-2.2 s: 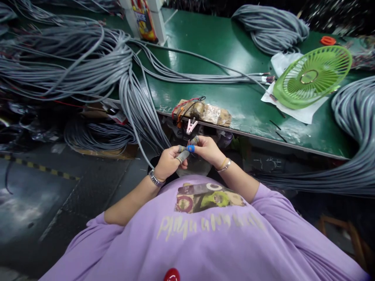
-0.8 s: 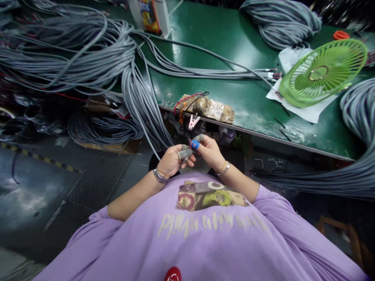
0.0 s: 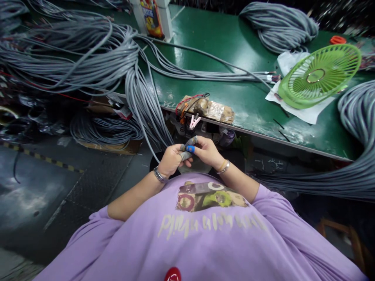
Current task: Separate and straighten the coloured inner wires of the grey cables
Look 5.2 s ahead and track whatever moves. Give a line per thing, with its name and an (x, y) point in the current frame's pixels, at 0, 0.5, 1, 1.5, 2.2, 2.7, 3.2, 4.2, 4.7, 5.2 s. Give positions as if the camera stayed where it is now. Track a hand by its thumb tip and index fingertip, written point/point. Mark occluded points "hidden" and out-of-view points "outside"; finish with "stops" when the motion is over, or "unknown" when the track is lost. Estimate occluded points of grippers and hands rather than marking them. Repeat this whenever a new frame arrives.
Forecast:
grey cable with coloured inner wires: (185, 151) (184, 148) (185, 146) (185, 143) (188, 150) (187, 148) (187, 149) (188, 149) (189, 153) (189, 154)
left hand: (195, 154)/(190, 154) (190, 147)/(187, 152) (191, 145)/(187, 150) (187, 142)/(185, 145) (193, 149)/(189, 156) (189, 148)/(186, 152) (189, 149)/(185, 153) (191, 150)/(186, 155) (194, 154)/(188, 159) (193, 154)/(188, 159)
right hand: (187, 147)/(188, 148) (200, 133)/(196, 138) (190, 142)/(194, 145) (190, 147)/(194, 149) (193, 144)/(195, 144) (200, 137)/(199, 139) (194, 146)/(195, 147) (200, 133)/(197, 142) (191, 146)/(195, 148) (196, 142)/(199, 148)

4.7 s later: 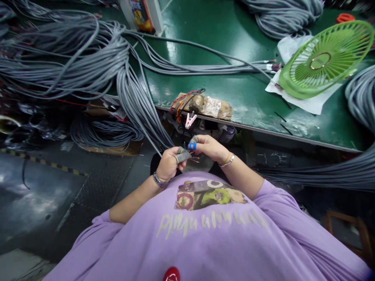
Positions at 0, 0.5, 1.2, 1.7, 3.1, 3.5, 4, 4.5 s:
grey cable with coloured inner wires: (186, 154) (186, 154) (182, 148) (184, 135) (182, 137) (185, 137) (183, 140) (183, 137)
left hand: (191, 154)/(186, 160) (191, 154)/(186, 159) (185, 149)/(183, 149) (185, 137)/(186, 140) (187, 135)/(184, 141) (189, 136)/(187, 140) (187, 139)/(184, 144) (188, 134)/(185, 140)
right hand: (188, 147)/(192, 148) (193, 141)/(196, 147) (198, 116)/(191, 130) (197, 109)/(186, 121) (195, 113)/(188, 124) (195, 108)/(186, 118) (197, 111)/(186, 122) (193, 114)/(187, 124)

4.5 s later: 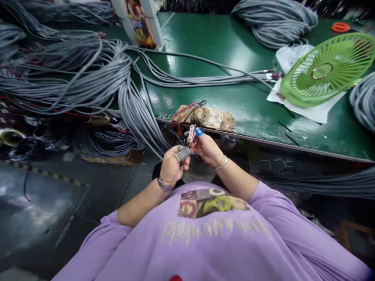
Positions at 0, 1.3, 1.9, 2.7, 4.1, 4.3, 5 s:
left hand: (190, 150)/(187, 154) (188, 149)/(187, 152) (189, 149)/(187, 153) (187, 147)/(185, 150) (182, 151)/(181, 154) (183, 149)/(182, 152) (186, 146)/(184, 149)
right hand: (195, 128)/(189, 137) (197, 125)/(190, 136) (198, 121)/(189, 132) (197, 123)/(189, 133) (199, 122)/(186, 132) (194, 127)/(188, 133) (197, 124)/(190, 134)

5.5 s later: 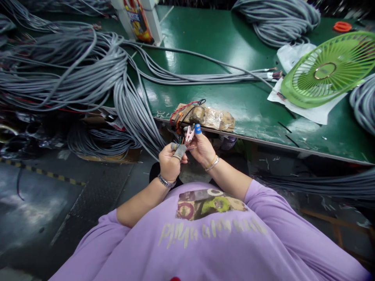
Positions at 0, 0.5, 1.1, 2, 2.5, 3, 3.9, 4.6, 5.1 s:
grey cable with coloured inner wires: (181, 148) (177, 155) (182, 162) (180, 161) (176, 160) (180, 164) (183, 166) (179, 163) (177, 162)
left hand: (185, 146)/(183, 150) (180, 153)/(179, 157) (188, 159)/(187, 165) (183, 161)/(183, 163) (180, 156)/(181, 159) (182, 165)/(182, 165) (190, 172)/(187, 173) (184, 162)/(182, 165) (179, 160)/(179, 165)
right hand: (196, 122)/(189, 130) (189, 142)/(183, 149) (189, 158)/(189, 154) (191, 153)/(189, 154) (185, 153)/(185, 155) (180, 161)/(188, 166) (187, 166)/(189, 165) (186, 163)/(191, 163) (193, 155)/(197, 161)

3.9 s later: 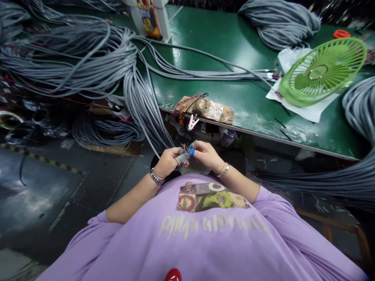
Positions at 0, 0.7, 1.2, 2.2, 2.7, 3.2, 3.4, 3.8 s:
left hand: (190, 157)/(187, 159) (185, 148)/(184, 152) (181, 146)/(180, 152) (188, 152)/(186, 159) (184, 149)/(182, 155) (186, 152)/(184, 158) (182, 149)/(181, 155) (183, 149)/(182, 156)
right hand: (188, 151)/(190, 151) (188, 149)/(192, 150) (195, 142)/(198, 149) (183, 148)/(186, 147) (186, 143)/(189, 146) (183, 147)/(187, 148) stops

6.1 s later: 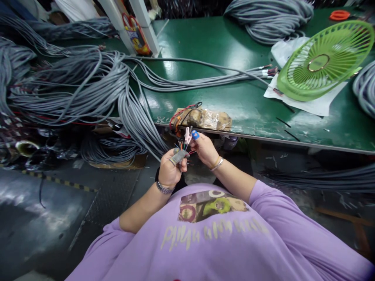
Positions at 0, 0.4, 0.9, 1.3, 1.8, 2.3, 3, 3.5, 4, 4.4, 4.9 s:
grey cable with coloured inner wires: (181, 152) (182, 151) (181, 152) (181, 151) (181, 155) (180, 152) (180, 154) (176, 154) (180, 151) (181, 152) (186, 162)
left hand: (183, 151)/(182, 157) (185, 150)/(184, 154) (184, 151)/(183, 155) (185, 151)/(184, 155) (183, 156)/(183, 158) (182, 151)/(182, 153) (182, 153)/(183, 156) (179, 153)/(179, 156) (182, 150)/(181, 155) (183, 152)/(182, 156) (194, 165)/(191, 168)
right hand: (193, 130)/(191, 139) (194, 126)/(185, 137) (192, 124)/(185, 135) (194, 124)/(184, 135) (196, 127)/(187, 139) (194, 127)/(185, 138) (196, 124)/(186, 135) (194, 127)/(185, 139) (192, 124)/(185, 134) (196, 125)/(186, 136) (185, 158)/(188, 157)

